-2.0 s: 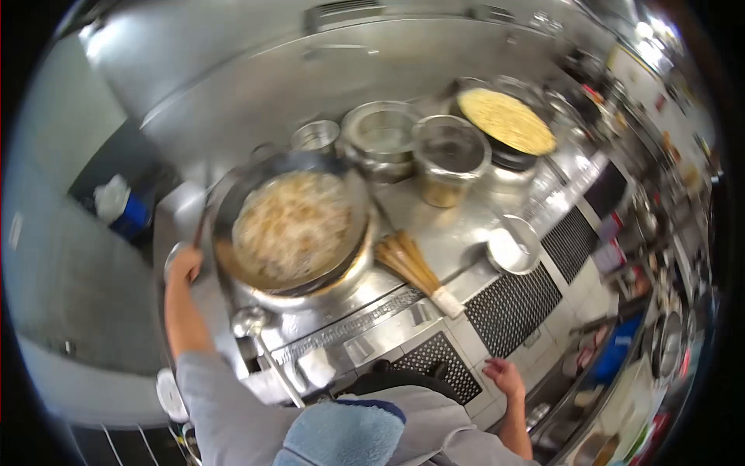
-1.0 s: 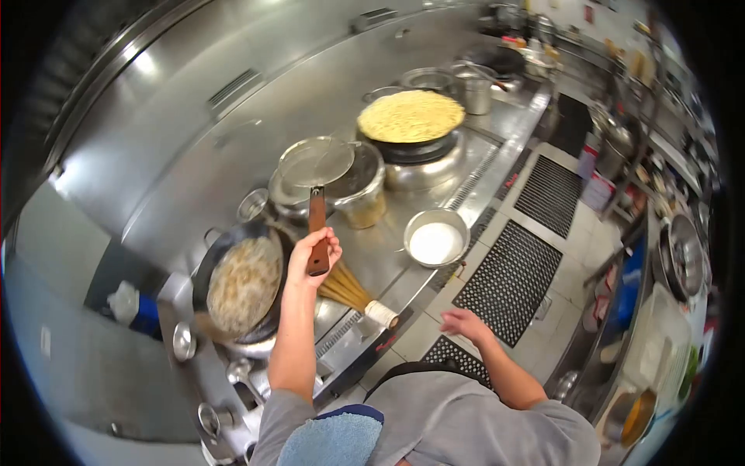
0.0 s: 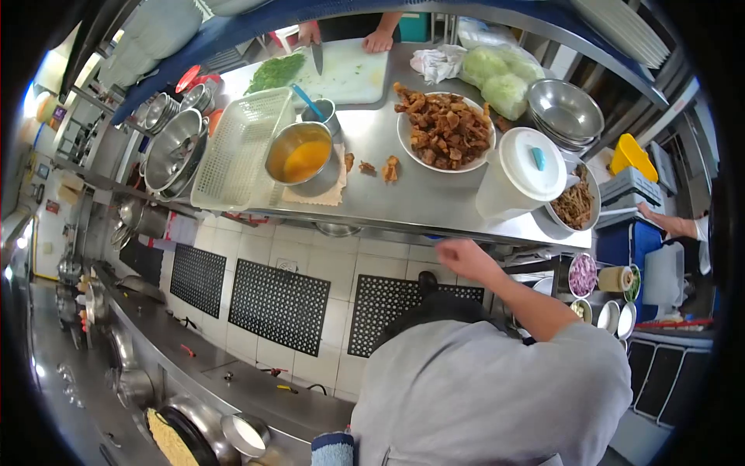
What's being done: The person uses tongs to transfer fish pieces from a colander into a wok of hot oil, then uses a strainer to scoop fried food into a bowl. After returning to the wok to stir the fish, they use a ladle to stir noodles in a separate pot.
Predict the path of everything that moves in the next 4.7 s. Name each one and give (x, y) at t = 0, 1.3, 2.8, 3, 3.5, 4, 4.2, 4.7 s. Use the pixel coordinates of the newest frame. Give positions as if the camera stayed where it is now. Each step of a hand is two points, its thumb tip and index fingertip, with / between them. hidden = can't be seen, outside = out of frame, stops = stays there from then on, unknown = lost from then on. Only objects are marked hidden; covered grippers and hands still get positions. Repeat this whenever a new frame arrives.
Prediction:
white bowl of fried food: (446, 132) (446, 132) (446, 132) (446, 132) (435, 132) (410, 139) (417, 135) (417, 135)
dark fried food chunk: (503, 123) (503, 123) (503, 123) (503, 123) (503, 123) (503, 123) (503, 123) (488, 138)
left hand: (178, 449)/(169, 451) (355, 143)/(357, 141) (425, 95)/(435, 86) (436, 90)/(443, 82) (411, 86)/(414, 97) (382, 94)/(371, 95) (412, 88)/(410, 82) (479, 117)/(478, 109)
right hand: (433, 249)/(428, 237) (451, 151)/(470, 136) (451, 186)/(465, 175) (463, 172)/(471, 173) (441, 168)/(453, 169) (465, 163)/(473, 156) (496, 133)/(505, 128) (485, 134)/(493, 136)

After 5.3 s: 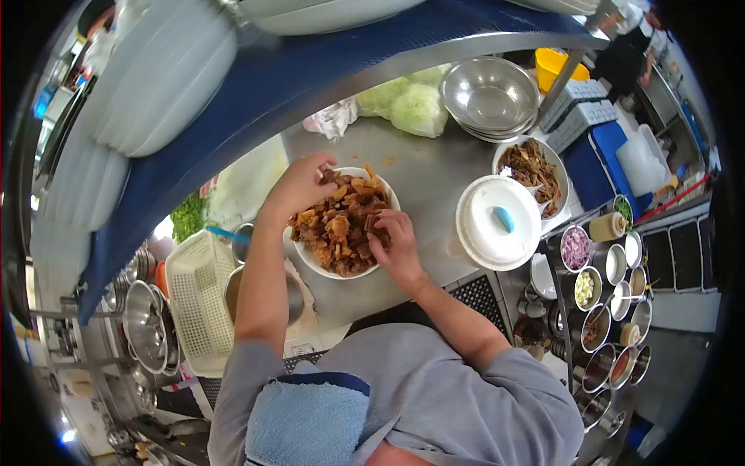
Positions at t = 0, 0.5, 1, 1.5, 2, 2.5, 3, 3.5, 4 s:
white bowl of fried food: (345, 223) (343, 226) (343, 224) (342, 224) (363, 187) (376, 179) (376, 179) hidden hidden
left hand: (340, 185)/(337, 162) (293, 210)/(285, 200) (295, 230)/(285, 221) (295, 239)/(286, 228) (319, 198)/(308, 187) (354, 244)/(327, 226) (350, 393)/(330, 388) outside outside
right hand: (376, 235)/(382, 225) (388, 227)/(392, 217) (366, 173)/(367, 173) (397, 189)/(394, 184) (427, 193)/(429, 185) (398, 256)/(389, 251) (336, 370)/(308, 403) (393, 449)/(377, 443) outside

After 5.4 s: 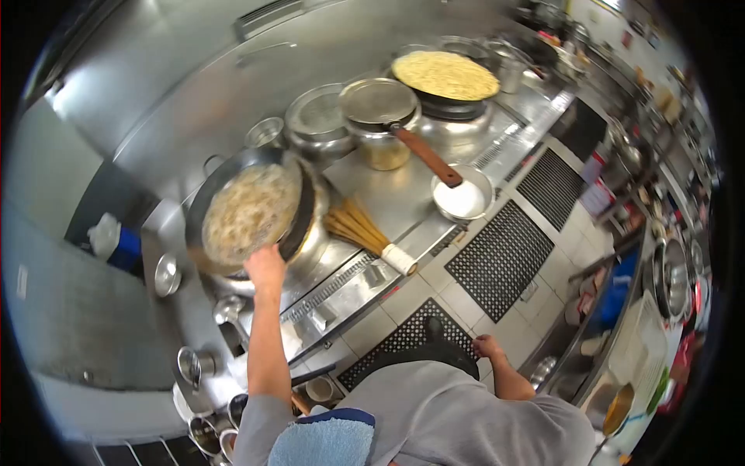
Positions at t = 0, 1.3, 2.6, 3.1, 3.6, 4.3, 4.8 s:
left hand: (276, 245)/(271, 255) (273, 245)/(267, 255) (279, 237)/(274, 250) (281, 232)/(276, 246) (279, 238)/(273, 249) (437, 318)/(431, 323) (496, 254)/(495, 258)
right hand: (472, 342)/(472, 342) (533, 292)/(532, 292) (526, 262)/(523, 261) (537, 264)/(538, 268) (530, 254)/(530, 256) (574, 90)/(570, 89) (528, 63)/(527, 64)

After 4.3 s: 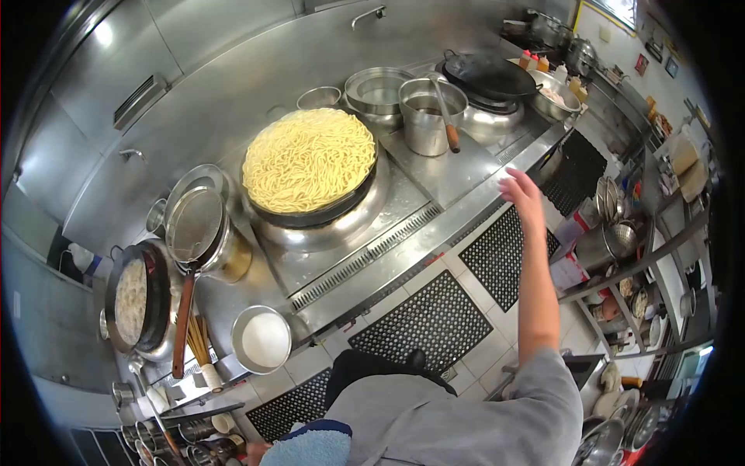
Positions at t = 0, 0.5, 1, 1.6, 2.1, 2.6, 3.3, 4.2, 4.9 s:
long steel ladle with wooden grip: (443, 112) (444, 101) (343, 104) (327, 130) (356, 137) (388, 160) (344, 137) (360, 142) (366, 166)
left hand: (253, 425)/(250, 426) (337, 382)/(340, 383) (383, 379)/(382, 378) (408, 377)/(409, 378) (382, 385)/(384, 382) (363, 383)/(364, 382) (398, 360)/(398, 362) (326, 212)/(321, 211) (345, 254)/(342, 254)
right hand: (508, 179)/(505, 172) (440, 120)/(440, 119) (353, 112)/(347, 110) (353, 135)/(352, 135) (399, 144)/(381, 136) (445, 169)/(424, 152) (392, 138)/(371, 128) (407, 155)/(391, 153) (413, 170)/(398, 161)

